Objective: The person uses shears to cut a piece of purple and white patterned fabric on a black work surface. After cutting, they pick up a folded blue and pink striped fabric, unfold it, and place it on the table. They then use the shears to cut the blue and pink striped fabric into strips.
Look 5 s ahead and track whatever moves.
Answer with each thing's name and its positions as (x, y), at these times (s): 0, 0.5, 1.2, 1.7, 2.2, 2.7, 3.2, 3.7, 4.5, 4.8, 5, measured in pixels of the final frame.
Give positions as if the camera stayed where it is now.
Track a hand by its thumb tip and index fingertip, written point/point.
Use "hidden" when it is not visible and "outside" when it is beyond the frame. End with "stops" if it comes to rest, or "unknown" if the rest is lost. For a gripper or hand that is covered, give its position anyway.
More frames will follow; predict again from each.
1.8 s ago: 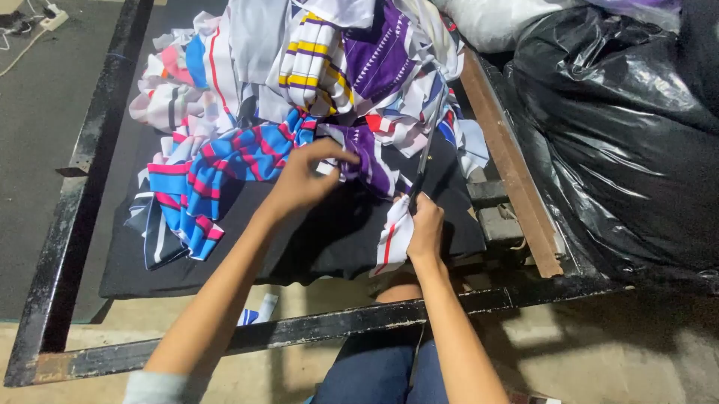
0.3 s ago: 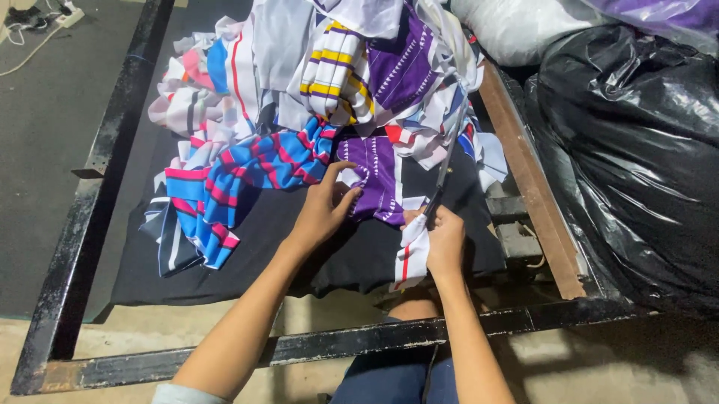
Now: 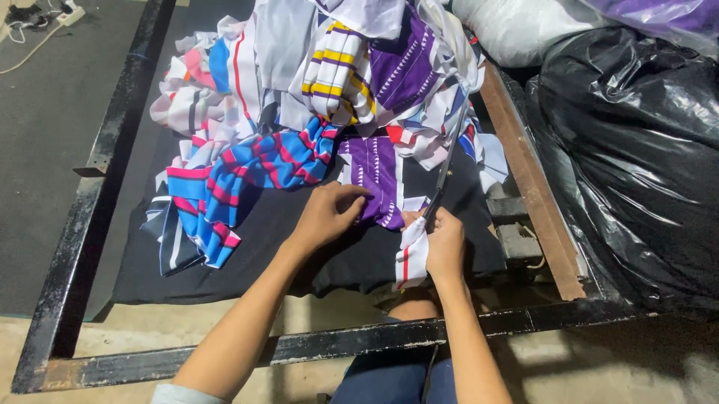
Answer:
large black shears with a cloth-wrapped handle: (439, 191) (451, 187) (450, 182) (442, 194) (422, 201) (431, 197) (421, 220) (419, 295) (387, 295) stops
left hand: (364, 199)/(369, 192) (357, 198)/(359, 190) (370, 219)/(379, 194) (378, 222)/(372, 178) (362, 208)/(350, 167) (365, 221)/(364, 178) (368, 214)/(371, 185) (369, 233)/(361, 172) (365, 227)/(359, 174) stops
right hand: (397, 219)/(411, 216) (415, 219)/(422, 219) (410, 210)/(410, 221) (416, 216)/(418, 220) (400, 223)/(403, 237) (404, 227)/(410, 240) (399, 244)/(400, 256) (451, 354)/(438, 371) (392, 330)/(408, 370) (384, 329)/(398, 367) (388, 330)/(399, 366)

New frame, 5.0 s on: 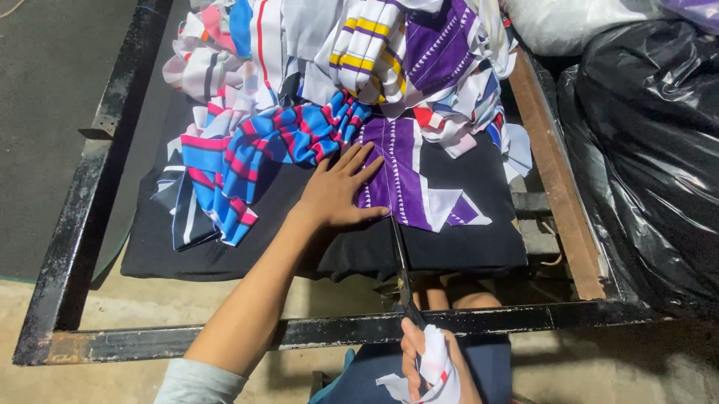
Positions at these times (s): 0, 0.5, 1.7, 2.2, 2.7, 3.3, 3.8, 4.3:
large black shears with a cloth-wrapped handle: (404, 282) (404, 281) (403, 278) (401, 271) (402, 274) (400, 259) stops
right hand: (407, 320)/(417, 356) (398, 319)/(421, 367) (388, 313)/(407, 352) (389, 304)/(409, 340) (389, 309)/(406, 345) (413, 290)/(393, 303) (388, 291)/(412, 321) (392, 301)/(398, 326)

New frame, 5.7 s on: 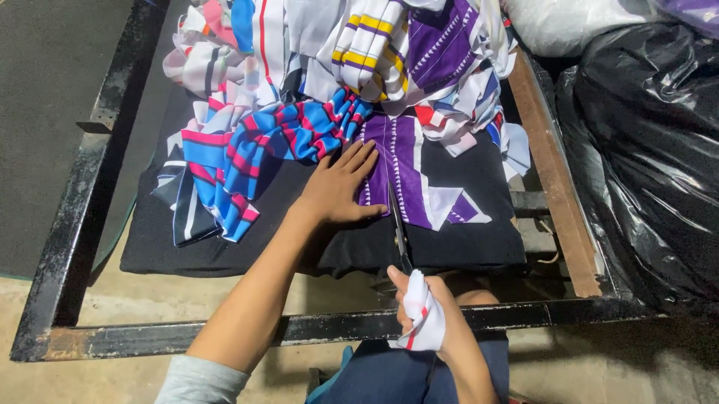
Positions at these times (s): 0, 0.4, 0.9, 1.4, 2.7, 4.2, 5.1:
large black shears with a cloth-wrapped handle: (401, 242) (399, 240) (401, 251) (397, 233) (393, 224) (400, 240) (436, 266)
purple and white patterned fabric piece: (395, 172) (395, 172) (395, 172) (395, 172) (395, 172) (395, 172) (410, 180)
right hand: (389, 270)/(413, 304) (387, 267)/(412, 302) (389, 278)/(405, 314) (382, 259)/(416, 298) (379, 249)/(401, 285) (401, 266)/(404, 296) (446, 300)/(443, 338)

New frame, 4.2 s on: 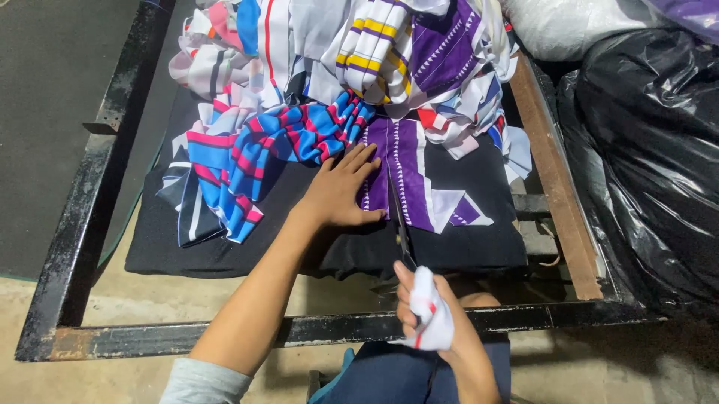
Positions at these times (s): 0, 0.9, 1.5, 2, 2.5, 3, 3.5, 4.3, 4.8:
large black shears with a cloth-wrapped handle: (403, 241) (438, 268) (417, 239) (412, 232) (408, 231) (411, 233) (410, 225) (409, 221) (409, 209)
purple and white patterned fabric piece: (399, 174) (416, 182) stops
left hand: (387, 213)/(380, 157) (396, 198)/(397, 157) (397, 206)/(389, 158) stops
right hand: (405, 266)/(408, 296) (448, 302)/(446, 338) (408, 258)/(419, 294) (398, 252)/(414, 289) (395, 251)/(413, 289) (399, 254)/(416, 294) (396, 246)/(419, 277) (407, 242)/(409, 268) (416, 235)/(408, 257)

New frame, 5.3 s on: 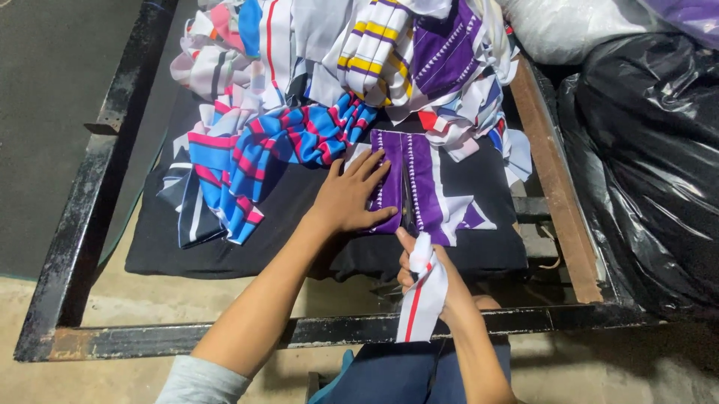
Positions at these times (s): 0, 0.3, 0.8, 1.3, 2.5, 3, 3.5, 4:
large black shears with a cloth-wrapped handle: (408, 213) (408, 203) (410, 204) (410, 201) (409, 183) (489, 227) (512, 230) (528, 233)
purple and white patterned fabric piece: (411, 186) (411, 186) (411, 186) (411, 186) (411, 186) (429, 186) (456, 186) outside
left hand: (396, 213)/(388, 164) (396, 213)/(389, 165) (397, 212)/(389, 164) (398, 211)/(389, 164) (393, 204)/(386, 165) (409, 195)/(413, 174) (421, 177)/(423, 180) outside/(413, 11)
right hand: (419, 238)/(405, 259) (415, 225)/(404, 244) (432, 236)/(408, 245) (430, 227)/(416, 238) (425, 203)/(403, 215) (464, 270)/(478, 307) (494, 272)/(487, 294) (497, 267)/(492, 302)

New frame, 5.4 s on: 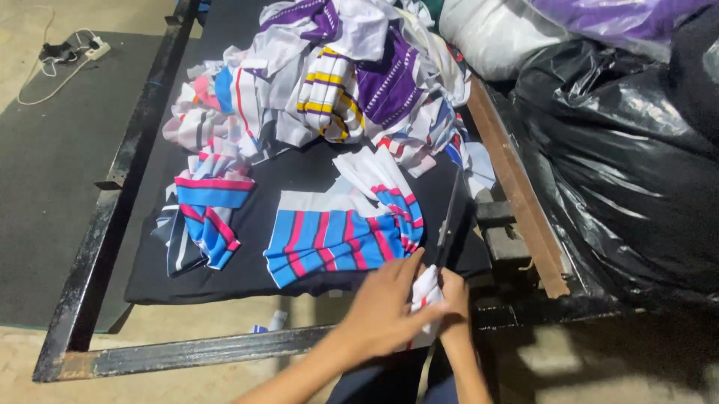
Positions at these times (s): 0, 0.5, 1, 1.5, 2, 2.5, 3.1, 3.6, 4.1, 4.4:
large black shears with a cloth-wrapped handle: (445, 233) (430, 232) (370, 214) (224, 243) (239, 233) stops
blue and pink striped fabric: (348, 229) (348, 229) (348, 229) (349, 232) (386, 237) (354, 247) (384, 253) (393, 228) (393, 276) (379, 280)
left hand: (438, 298)/(422, 249) (415, 273)/(419, 254) (340, 255)/(352, 261) (182, 281)/(197, 296) (203, 268)/(196, 258) (394, 267)/(390, 239) (337, 240)/(340, 237) (353, 230)/(359, 217) (392, 296)/(392, 222) (348, 268)/(343, 276)
right hand: (419, 271)/(437, 296) (413, 278)/(418, 291) (427, 278)/(419, 265) (408, 239)/(408, 233) (446, 239)/(445, 225) (383, 283)/(375, 264) (478, 242)/(450, 215) (488, 221)/(453, 179) (438, 284)/(384, 238) (437, 298)/(416, 269)

